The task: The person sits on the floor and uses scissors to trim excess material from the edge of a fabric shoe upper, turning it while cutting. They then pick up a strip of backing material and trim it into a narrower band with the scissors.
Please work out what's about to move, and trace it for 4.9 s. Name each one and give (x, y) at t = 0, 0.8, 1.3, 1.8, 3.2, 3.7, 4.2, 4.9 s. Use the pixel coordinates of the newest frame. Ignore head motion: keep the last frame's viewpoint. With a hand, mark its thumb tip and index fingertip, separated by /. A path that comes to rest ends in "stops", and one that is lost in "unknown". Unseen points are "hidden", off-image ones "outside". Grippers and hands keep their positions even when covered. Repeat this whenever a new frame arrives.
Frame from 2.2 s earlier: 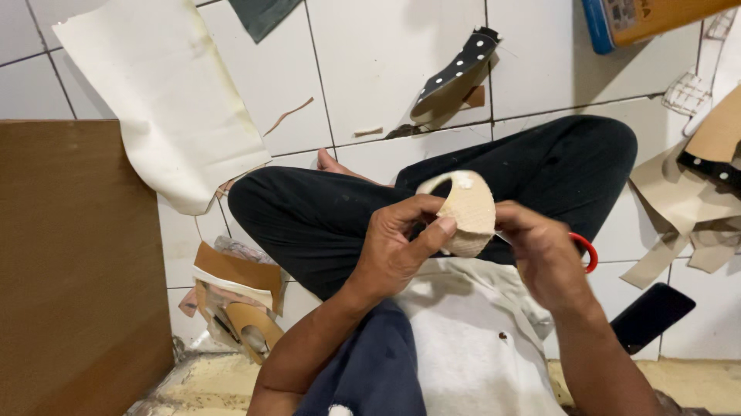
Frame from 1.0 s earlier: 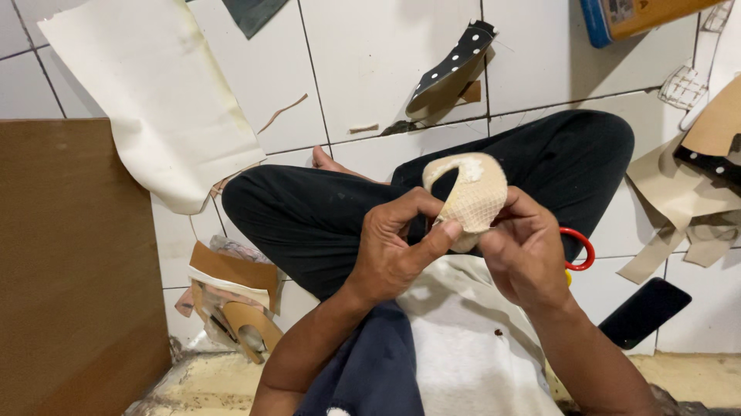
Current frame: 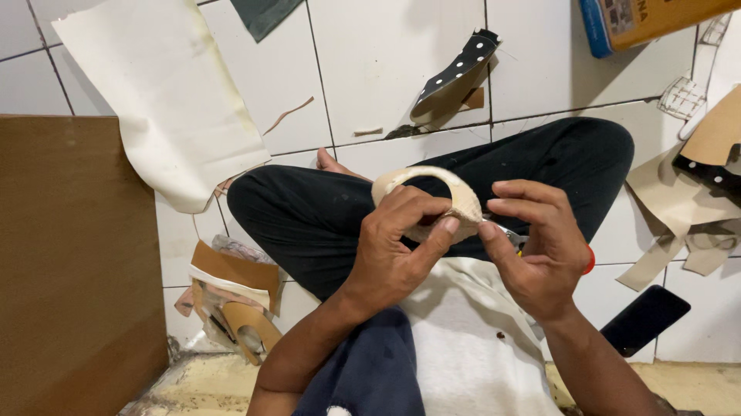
beige fabric shoe upper with lace trim: (449, 192) (452, 195) (449, 221) (433, 221) (432, 233) (425, 289) (425, 231) (424, 231)
scissors with red and yellow handles: (518, 240) (518, 240) (518, 240) (531, 249) (513, 259) (487, 270) (477, 259) (479, 268)
left hand: (455, 224)/(455, 209) (462, 233)/(461, 218) (450, 214)/(454, 207) (433, 223)/(438, 196) (434, 242)/(438, 218) (437, 258)/(453, 249) (423, 227)/(432, 214) (420, 227)/(427, 213)
right hand: (481, 227)/(497, 204) (494, 230)/(500, 209) (516, 246)/(529, 220) (519, 271)/(526, 247) (505, 285)/(480, 255) (458, 263)/(459, 243) (503, 301)/(459, 254) (503, 312)/(461, 261)

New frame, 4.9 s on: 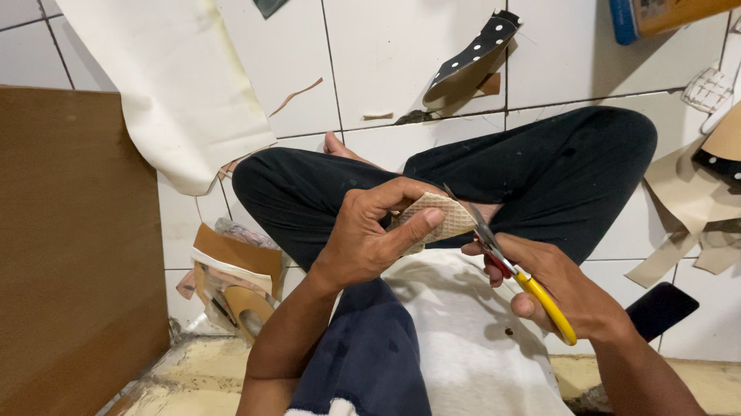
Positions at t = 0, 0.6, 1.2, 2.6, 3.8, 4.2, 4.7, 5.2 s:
beige fabric shoe upper with lace trim: (440, 220) (438, 225) (439, 187) (435, 198) (454, 184) (464, 177) (457, 173) (444, 157)
scissors with red and yellow handles: (504, 259) (504, 260) (536, 230) (533, 245) stops
left hand: (437, 216)/(444, 201) (439, 225)/(439, 212) (429, 194)/(433, 177) (417, 189)/(432, 185) (449, 217)/(453, 210) (435, 203)/(446, 192) (440, 216)/(458, 183) (457, 226)/(467, 204)
right hand: (520, 305)/(472, 252) (506, 297)/(485, 266) (532, 249)/(552, 217) (447, 229)/(440, 201) (476, 218)/(477, 198) (478, 232)/(471, 197) (474, 226)/(481, 184) (463, 202)/(467, 181)

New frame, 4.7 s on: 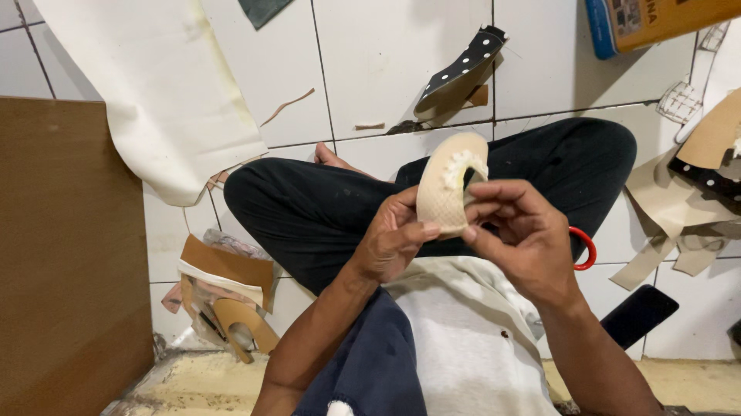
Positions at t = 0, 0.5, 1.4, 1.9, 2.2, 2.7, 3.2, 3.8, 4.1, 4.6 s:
beige fabric shoe upper with lace trim: (449, 183) (437, 168) (400, 190) (425, 193) (430, 187) (435, 186) (440, 193) (438, 198) (439, 189) (421, 188)
left hand: (434, 225)/(450, 193) (450, 234)/(459, 213) (410, 218)/(409, 167) (383, 191)/(385, 156) (385, 189)/(385, 169) (383, 192)/(389, 171) (388, 196)/(395, 180) (390, 198)/(394, 180) (389, 192)/(390, 163) (432, 209)/(439, 192)
right hand: (467, 234)/(473, 194) (457, 211)/(460, 191) (471, 230)/(488, 179) (506, 202)/(532, 151) (520, 189)/(542, 146) (502, 206)/(523, 145) (498, 204)/(522, 142) (494, 203)/(518, 150) (499, 204)/(529, 141) (495, 209)/(516, 188)

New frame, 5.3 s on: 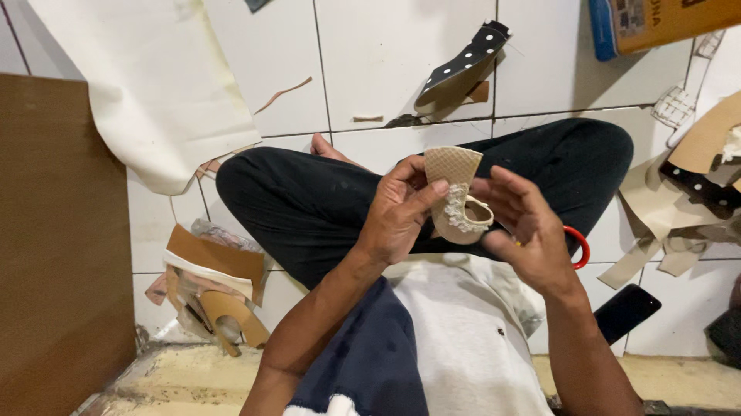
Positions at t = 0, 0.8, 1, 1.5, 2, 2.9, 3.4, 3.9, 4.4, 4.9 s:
beige fabric shoe upper with lace trim: (454, 194) (447, 187) (449, 188) (443, 194) (446, 201) (417, 182) (370, 183) (317, 194) (321, 178) (369, 41)
scissors with red and yellow handles: (575, 245) (575, 245) (575, 245) (575, 245) (575, 245) (575, 245) (575, 245) (575, 245) (489, 227) (515, 226)
left hand: (442, 186)/(446, 167) (432, 175)/(442, 164) (430, 177)/(442, 172) (428, 178)/(439, 173) (416, 175)/(431, 162) (379, 162)/(394, 158) (347, 172)/(359, 156) (284, 192)/(290, 178) (280, 175)/(284, 162) (321, 5)/outside
right hand: (486, 223)/(496, 173) (467, 231)/(491, 169) (451, 241)/(460, 171) (452, 240)/(463, 169) (472, 201)/(477, 167) (437, 231)/(445, 192) (478, 214)/(476, 209) (477, 196)/(476, 207) (534, 213)/(539, 204) (544, 256)/(559, 235)

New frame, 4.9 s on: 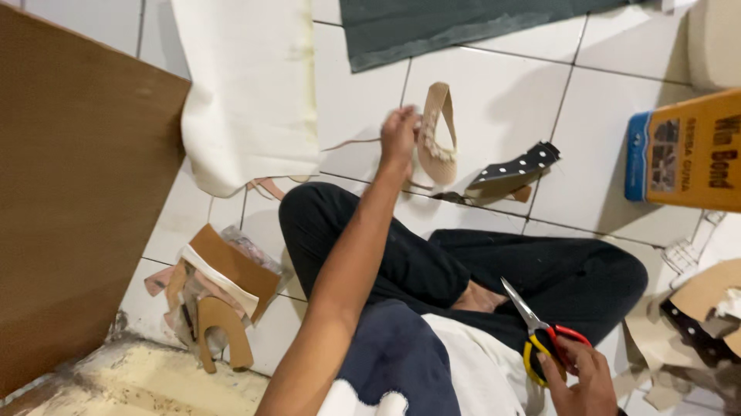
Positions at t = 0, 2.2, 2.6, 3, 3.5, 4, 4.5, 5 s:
scissors with red and yellow handles: (541, 329) hidden (668, 355) (571, 318) (592, 205) (565, 184) stops
cream sheet of backing material: (249, 87) (249, 87) (249, 87) (249, 87) (249, 87) (249, 87) (248, 75) (239, 66)
black-framed eyeglasses: hidden hidden (528, 281) (484, 296) (569, 181) (555, 181) stops
right hand: (543, 360)/(561, 344) outside (614, 313)/(653, 319) (519, 323)/(532, 311) (582, 201)/(596, 198) (570, 193)/(587, 186) (571, 194)/(587, 191) (568, 205)/(579, 191)

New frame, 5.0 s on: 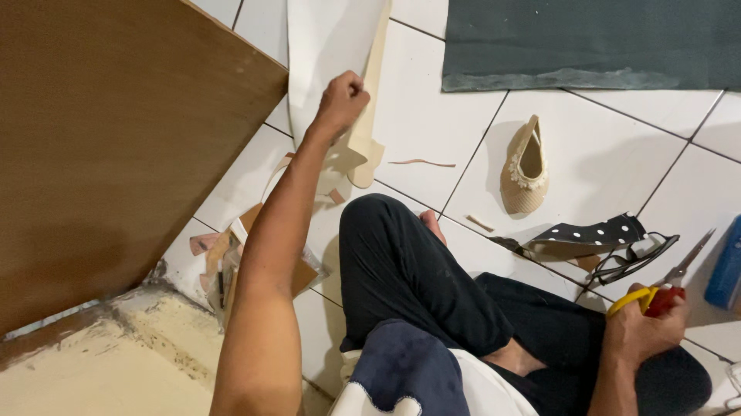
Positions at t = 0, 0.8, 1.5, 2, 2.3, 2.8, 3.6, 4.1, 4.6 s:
scissors with red and yellow handles: (666, 287) (503, 298) outside outside outside outside outside outside outside
cream sheet of backing material: (338, 64) (418, 97) outside outside outside outside outside outside outside
left hand: (377, 80)/(372, 78) (367, 166)/(261, 33) outside outside outside (544, 367)/(552, 339) (562, 392)/(561, 395) (550, 409)/(546, 409) outside/(529, 407)
right hand: (640, 288)/(658, 278) (513, 279)/(484, 273) outside outside outside outside outside outside outside

